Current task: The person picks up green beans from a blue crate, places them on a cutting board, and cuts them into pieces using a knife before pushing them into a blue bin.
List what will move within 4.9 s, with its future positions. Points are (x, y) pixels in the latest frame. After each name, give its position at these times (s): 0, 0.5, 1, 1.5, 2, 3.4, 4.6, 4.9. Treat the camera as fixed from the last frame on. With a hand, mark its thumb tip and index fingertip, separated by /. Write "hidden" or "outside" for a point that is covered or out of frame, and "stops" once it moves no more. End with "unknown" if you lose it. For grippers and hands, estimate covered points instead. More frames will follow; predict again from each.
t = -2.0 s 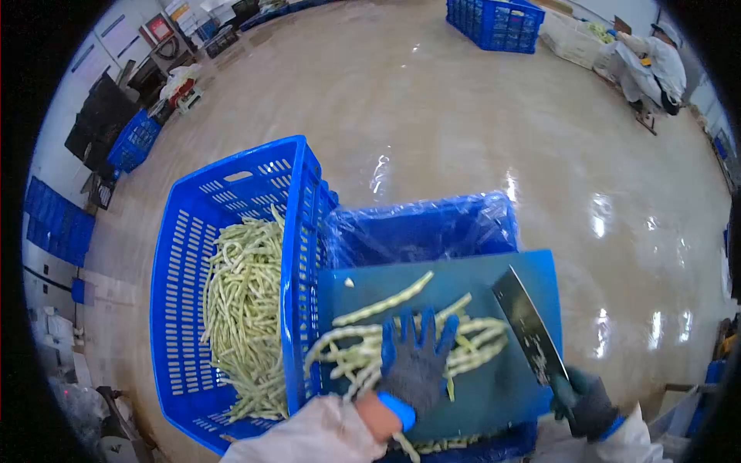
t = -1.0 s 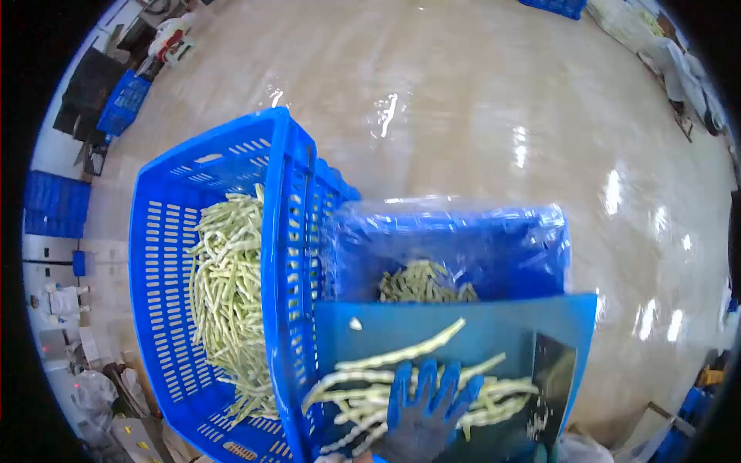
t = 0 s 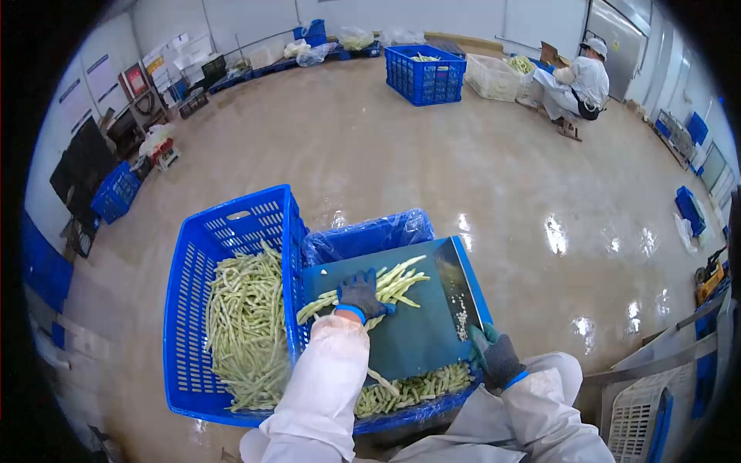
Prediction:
cleaver knife: (461, 292) (435, 287) (438, 281) (419, 295) (408, 273) (385, 313) (428, 327) (388, 330)
bunch of green beans: (365, 296) (370, 300) (366, 300) (369, 302) (369, 301) (371, 302) (362, 316) (366, 308)
left hand: (393, 307)/(372, 268) (399, 312)/(381, 280) (400, 311)/(378, 281) (402, 301)/(378, 280) (403, 305)/(376, 278) (388, 333)/(356, 294) (360, 347)/(348, 335) (373, 342)/(331, 304)
right hand: (473, 331)/(469, 336) (443, 307)/(451, 311) (455, 327)/(458, 327) (436, 327)/(446, 328) (428, 308)/(436, 307) (410, 348)/(421, 348) (455, 366)/(452, 371) (417, 366)/(422, 363)

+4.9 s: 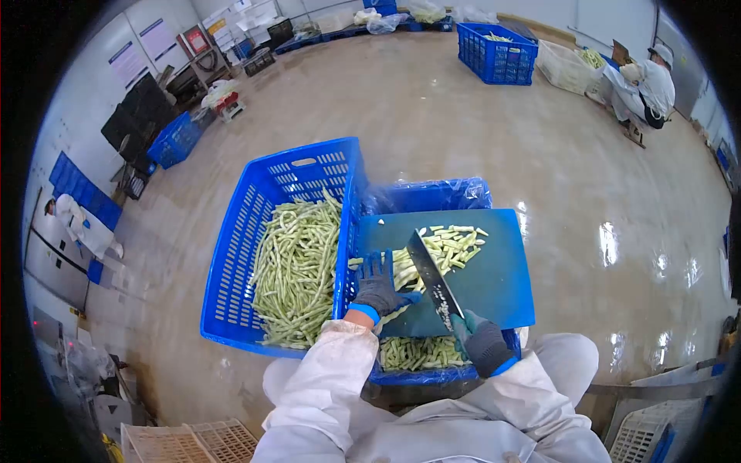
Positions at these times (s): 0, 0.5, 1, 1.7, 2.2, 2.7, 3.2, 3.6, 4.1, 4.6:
cleaver knife: (434, 280) (412, 265) (416, 260) (433, 284) (401, 292) (423, 286) (420, 300) (401, 298) (438, 292) (414, 314)
bunch of green beans: (417, 258) (422, 261) (429, 256) (431, 263) (430, 265) (441, 261) (439, 263) (436, 264) (441, 261) (436, 267)
left hand: (417, 293)/(384, 249) (412, 302)/(388, 254) (406, 300)/(387, 252) (406, 315)/(382, 267) (402, 325)/(381, 278) (408, 321)/(395, 286) (412, 318)/(381, 279) (405, 318)/(385, 289) (412, 314)/(390, 279) (401, 326)/(380, 300)
right hand: (454, 321)/(459, 321) (426, 304)/(441, 308) (429, 291)/(437, 293) (452, 327)/(456, 328) (422, 332)/(434, 335) (438, 322)/(448, 322) (442, 340)/(452, 340) (422, 334)/(433, 336) (460, 337)/(466, 335) (440, 351)/(453, 352)

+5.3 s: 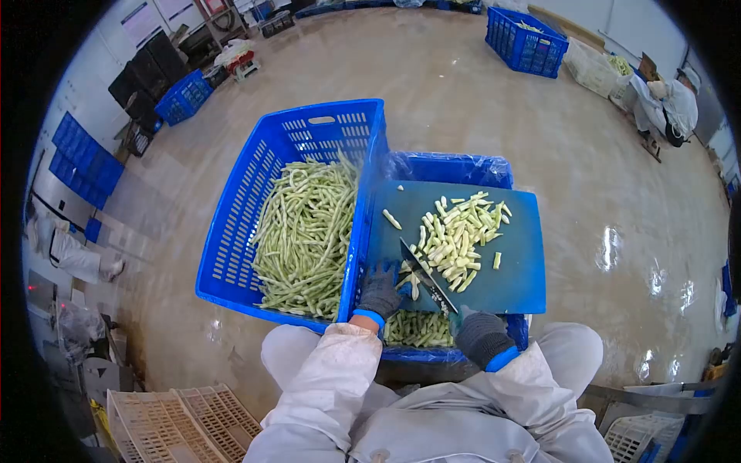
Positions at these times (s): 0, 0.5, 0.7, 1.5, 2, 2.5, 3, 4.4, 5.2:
cleaver knife: (427, 279) (426, 266) (436, 279) (513, 302) (539, 245) (533, 213) (473, 232) (535, 236) (513, 233)
bunch of green beans: (454, 240) (453, 239) (454, 240) (454, 240) (454, 240) (454, 240) (450, 260) hidden hidden
left hand: (408, 289)/(394, 262) (404, 291)/(391, 265) (395, 303)/(378, 279) (416, 308)/(412, 295) (407, 281)/(406, 262) (396, 224)/(396, 204) (432, 234)/(432, 215) (475, 300)/(475, 281) (426, 352)/(436, 335)
right hand: (451, 320)/(461, 319) (443, 298)/(451, 300) (455, 327)/(462, 324) (516, 348)/(509, 352) (540, 280)/(540, 284) (537, 243)/(544, 245) (505, 265)/(506, 250) (551, 286)/(545, 282) (532, 284)/(527, 279)

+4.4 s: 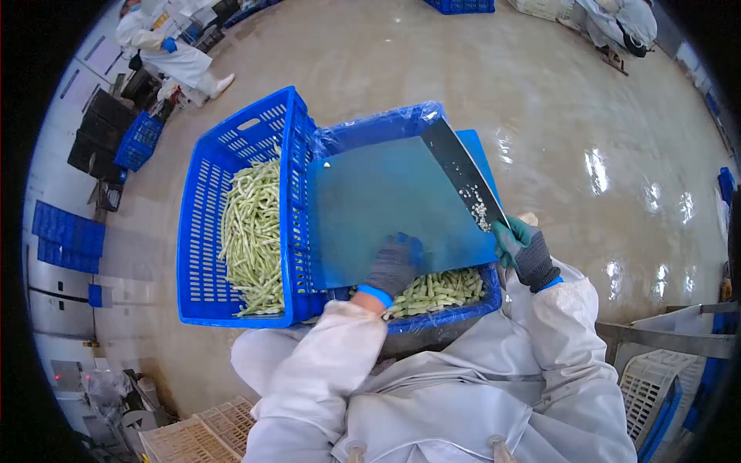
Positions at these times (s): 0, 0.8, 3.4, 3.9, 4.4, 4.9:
cleaver knife: (463, 176) (430, 179) hidden (420, 170) (420, 162) (506, 138)
bunch of green beans: hidden hidden hidden (238, 258) (162, 232) (362, 139)
left hand: (419, 261)/(415, 241) (372, 327)/(381, 307) unknown
right hand: (497, 229)/(492, 225) (467, 232)/(464, 226) unknown

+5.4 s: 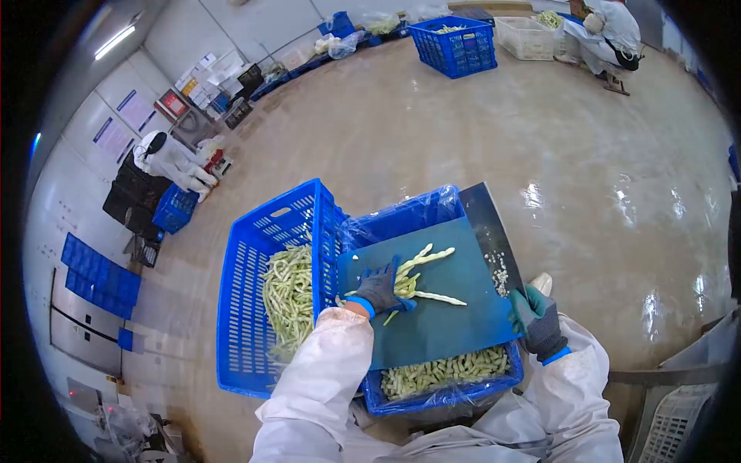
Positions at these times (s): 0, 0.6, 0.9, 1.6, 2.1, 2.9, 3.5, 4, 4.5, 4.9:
cleaver knife: (491, 240) (470, 263) (463, 272) (450, 268) (440, 271) (440, 288) (424, 292) (423, 270) (404, 295) (433, 288)
bunch of green beans: (403, 282) (394, 297) (394, 299) (394, 298) (393, 296) (395, 298) (402, 295) (398, 298) (401, 298) (405, 296)
left hand: (410, 308)/(396, 260) (433, 309)/(422, 276) (433, 296)/(422, 274) (431, 295)/(421, 275) (430, 301)/(414, 270) (404, 317)/(393, 265) (409, 319)/(398, 279) (412, 321)/(394, 280) (400, 325)/(386, 286) (403, 325)/(384, 287)
right hand: (514, 296)/(510, 300) (487, 306)/(486, 309) (476, 310)/(481, 310) (465, 312)/(477, 313) (454, 313)/(465, 314) (458, 334)/(464, 333) (438, 329)/(452, 331) (437, 315)/(448, 316) (419, 333)/(433, 336) (457, 332)/(464, 327)

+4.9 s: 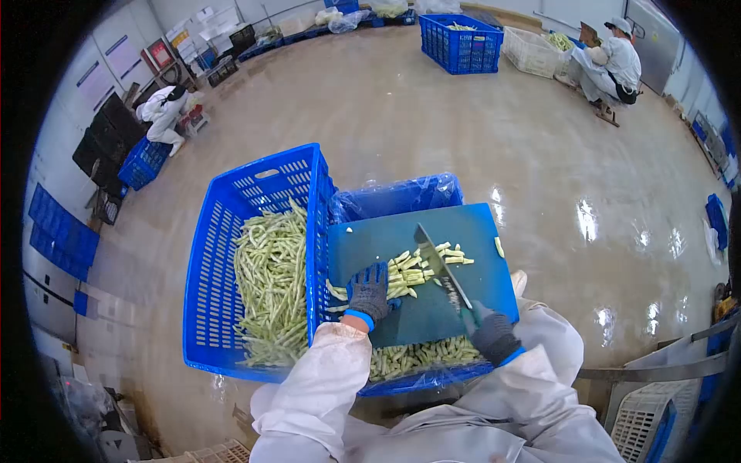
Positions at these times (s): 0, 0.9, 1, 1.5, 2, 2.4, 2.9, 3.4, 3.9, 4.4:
cleaver knife: (441, 267) (414, 294) (406, 292) (394, 276) (387, 309) (381, 288) (390, 322) (385, 306) (398, 334) (392, 331)
left hand: (397, 303)/(382, 263) (400, 311)/(370, 271) (397, 310)/(370, 273) (395, 307)/(367, 276) (379, 321)/(354, 292) (379, 322)/(359, 294) (382, 330)/(353, 303) (376, 330)/(359, 310) (376, 337)/(350, 310) (366, 330)/(358, 316)
right hand: (462, 312)/(467, 308) (445, 332)/(451, 328) (434, 328)/(443, 325) (418, 312)/(429, 312) (413, 344)/(426, 342) (403, 321)/(414, 319) (422, 360)/(432, 356) (413, 341)/(424, 338) (429, 368)/(437, 366) (420, 366)/(434, 365)

